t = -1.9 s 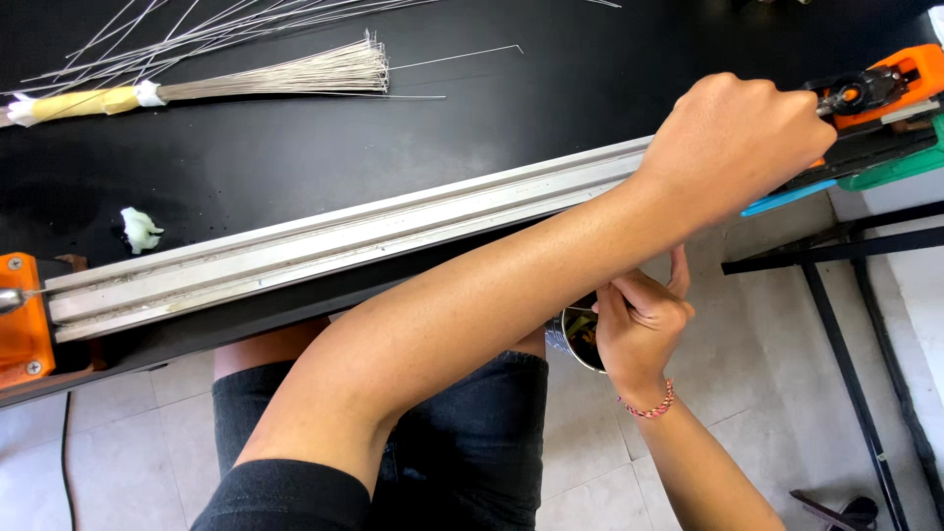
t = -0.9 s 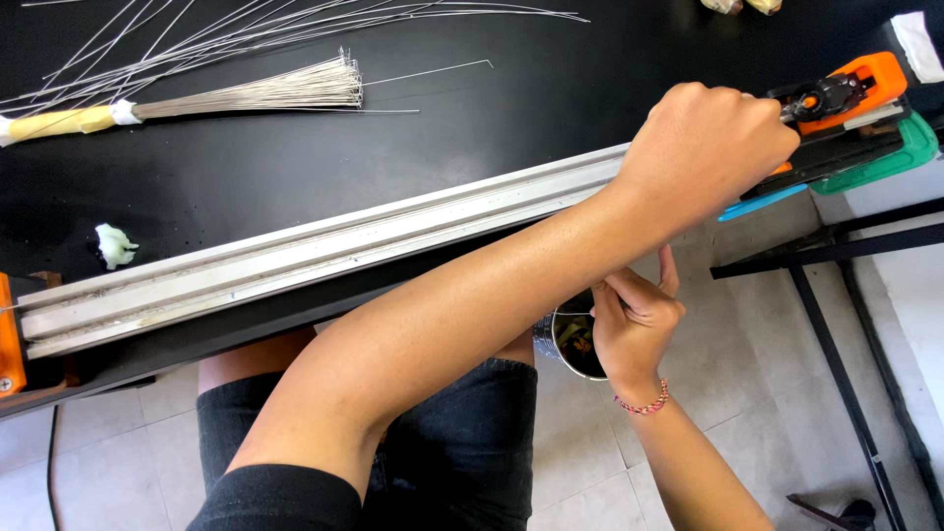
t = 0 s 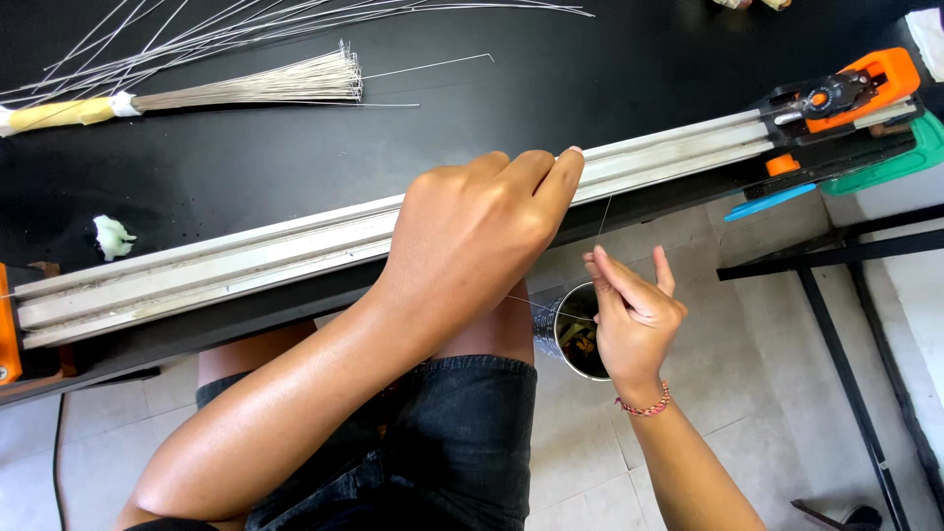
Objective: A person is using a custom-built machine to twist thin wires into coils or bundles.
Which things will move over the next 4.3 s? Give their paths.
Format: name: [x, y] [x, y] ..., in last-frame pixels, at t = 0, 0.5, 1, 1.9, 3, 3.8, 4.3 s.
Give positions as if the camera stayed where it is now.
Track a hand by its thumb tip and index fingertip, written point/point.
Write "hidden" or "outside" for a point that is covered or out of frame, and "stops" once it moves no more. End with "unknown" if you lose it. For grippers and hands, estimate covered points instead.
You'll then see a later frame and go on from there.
fine wrapping wire: [602, 224] [607, 222] [616, 221] [639, 216] [659, 214] [674, 210] [683, 204]
left hand: [496, 175]/[528, 204] [513, 172]/[540, 211] [536, 165]/[559, 205] [573, 155]/[597, 198] [615, 144]/[636, 186] [637, 142]/[660, 180] [648, 137]/[676, 176]
right hand: [595, 267]/[592, 255] [599, 266]/[596, 253] [605, 266]/[605, 254] [627, 260]/[627, 248] [645, 255]/[647, 244] [658, 251]/[662, 240] [669, 249]/[672, 235]

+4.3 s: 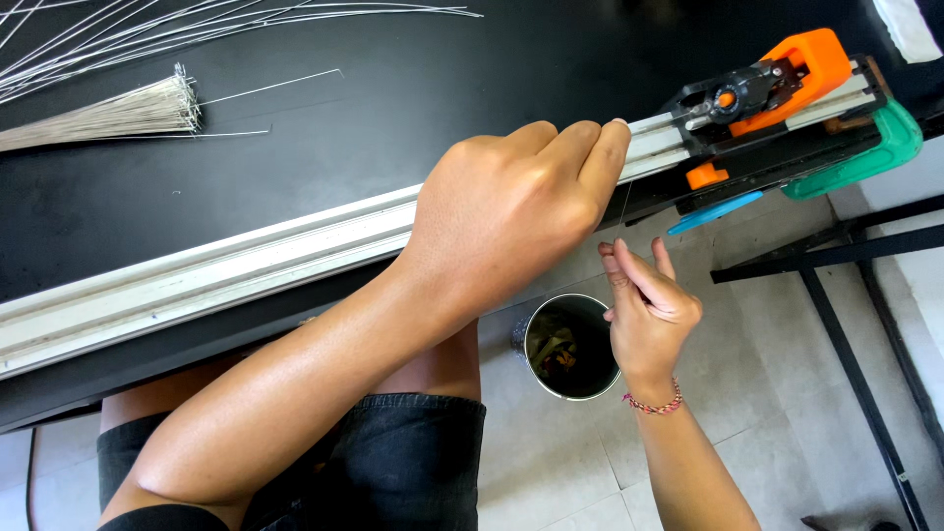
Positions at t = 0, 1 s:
left hand: [534, 144]/[566, 188] [575, 131]/[598, 175]

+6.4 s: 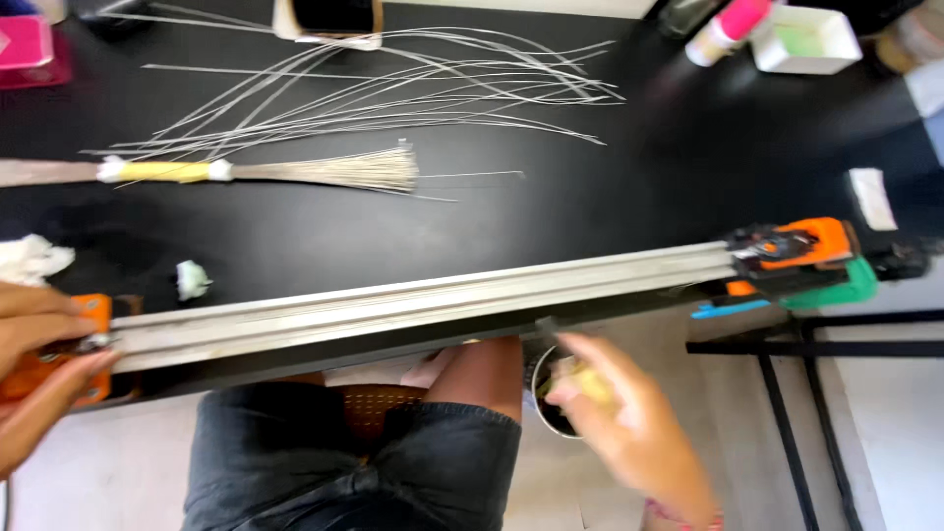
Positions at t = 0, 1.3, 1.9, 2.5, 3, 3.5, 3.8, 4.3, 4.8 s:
blue-handled wire cutters: [732, 308] [732, 308] [732, 308] [732, 308] [732, 308] [732, 308] [735, 312] [752, 306] [741, 304]
pliers with yellow tape-wrapped handles: [583, 378] [445, 337] [431, 341] [387, 367] [532, 382] [724, 162] stops
long twisted wire: [428, 298] [428, 298] [428, 298] [428, 298] [428, 298] [428, 298] [428, 298] [430, 288] [445, 286]
left hand: [85, 374]/[86, 315] [99, 331]/[81, 341] [58, 320]/[11, 382] [89, 338]/[62, 333] [53, 368]/[14, 312] [425, 465]/[436, 450] [710, 426]/[700, 424] [726, 268]/[711, 272] [734, 260]/[723, 285]
right hand: [563, 390]/[558, 339] [441, 342]/[441, 294] [442, 340]/[447, 305] [395, 373]/[402, 319] [534, 409]/[505, 347] [931, 320]/[924, 332] [726, 298]/[740, 301] [738, 293]/[717, 290] [745, 287]/[720, 289]

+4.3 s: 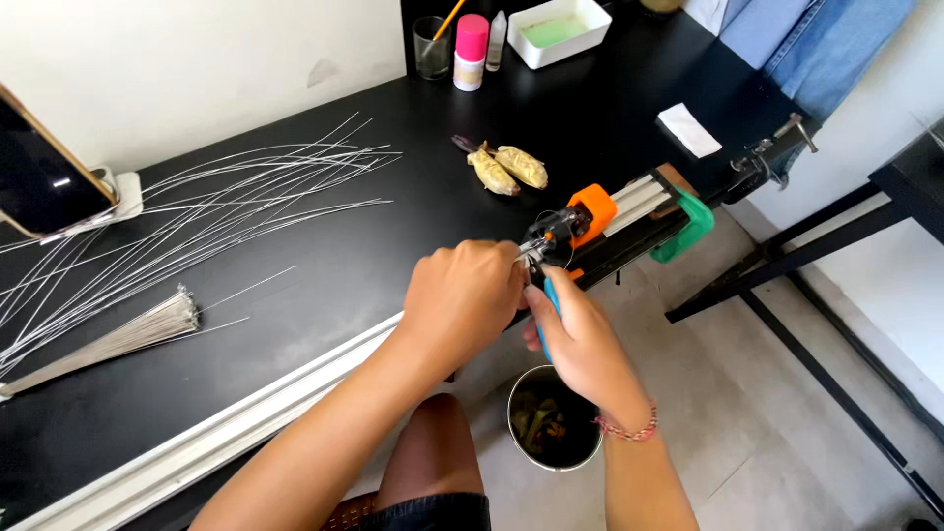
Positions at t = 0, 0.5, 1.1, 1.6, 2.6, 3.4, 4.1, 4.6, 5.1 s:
blue-handled wire cutters: [546, 299] [533, 303] [523, 272] [602, 302] [596, 432] [559, 334] [564, 294] [575, 306] [571, 284]
long twisted wire: [251, 413] [245, 411] [246, 409] [248, 373] stops
left hand: [505, 273]/[496, 283] [496, 266]/[490, 297] [497, 269]/[499, 271] [470, 275]/[472, 200] [580, 260]/[547, 230] [566, 269]/[539, 253] [558, 258]/[526, 237] [559, 267]/[523, 240] [563, 252]/[525, 233]
right hand: [534, 291]/[521, 294] [533, 283]/[521, 292] [522, 271]/[519, 270] [556, 261]/[595, 263] [551, 423]/[569, 433] [554, 331]/[549, 293] [559, 301]/[550, 275] [567, 313]/[577, 277] [569, 325]/[576, 279]

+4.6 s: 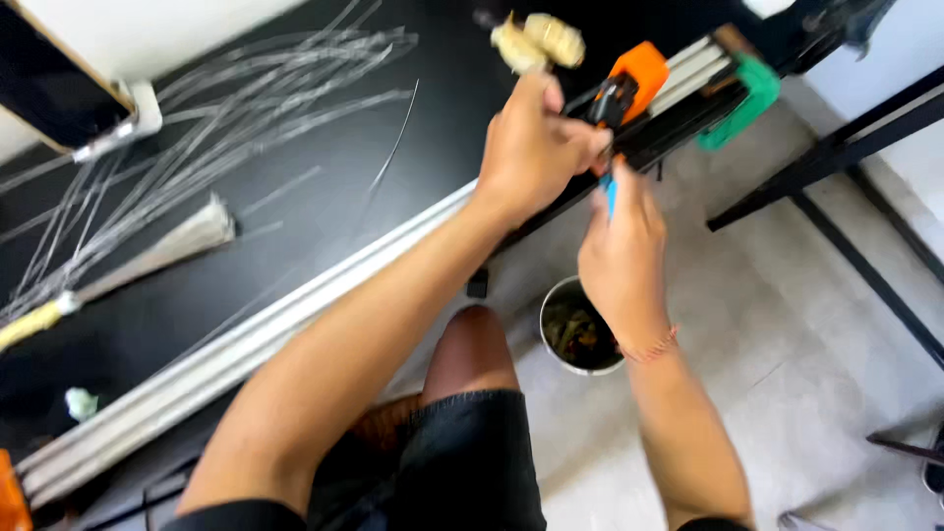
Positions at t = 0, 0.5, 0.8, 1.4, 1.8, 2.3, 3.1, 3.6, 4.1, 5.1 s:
blue-handled wire cutters: [608, 186] [603, 167] [602, 181] [623, 300] [600, 334] [13, 395] [29, 399] [63, 378] [205, 61] [1, 508]
long twisted wire: [280, 283] [280, 283] [280, 283] [280, 283] [280, 283] [280, 283] [275, 329] [346, 309] [301, 84] hidden
left hand: [590, 145]/[551, 115] [595, 133]/[553, 116] [577, 140]/[563, 107] [507, 145]/[462, 138] [339, 429]/[320, 434] [57, 455]/[92, 419] [10, 456]/[49, 481] [12, 465]/[40, 434] outside outside
right hand: [599, 198]/[611, 156] [601, 215]/[609, 162] [596, 202]/[599, 165] [610, 294]/[594, 283] [593, 332]/[590, 317] [49, 387]/[33, 368] [61, 367]/[51, 386] [86, 401]/[109, 353] [242, 104]/[259, 91] [5, 513]/[5, 499]

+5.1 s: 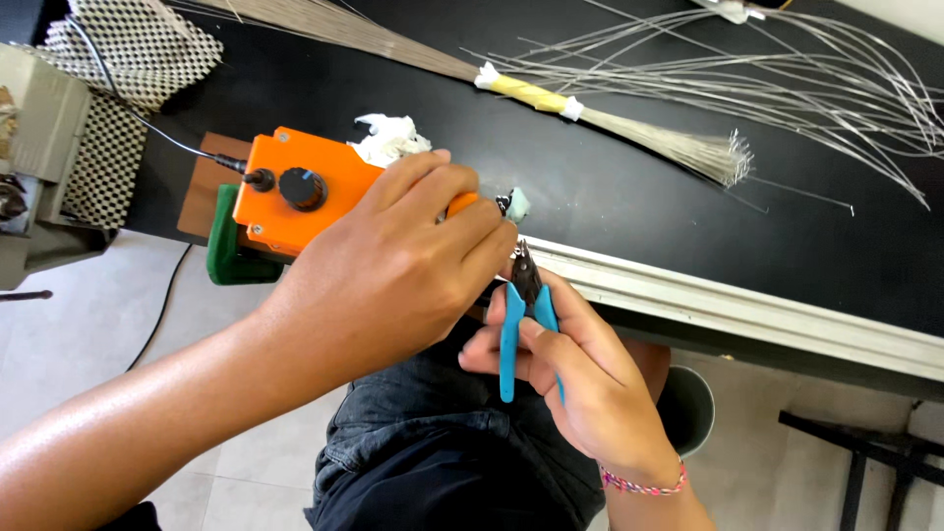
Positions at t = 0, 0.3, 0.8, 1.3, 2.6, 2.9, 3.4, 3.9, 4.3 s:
blue-handled wire cutters: [527, 313] [554, 314] [756, 460] outside outside stops
straight wire with hooked end: [755, 178] [755, 178] [755, 178] [755, 178] hidden [614, 444] [617, 408] [591, 416] [604, 418]
right hand: [525, 319]/[493, 288] [549, 310]/[511, 310] [749, 460]/[757, 441] [931, 410]/outside outside [687, 447]/[675, 447] [782, 453]/[824, 410] [742, 440]/[732, 429] [744, 451]/[740, 432]

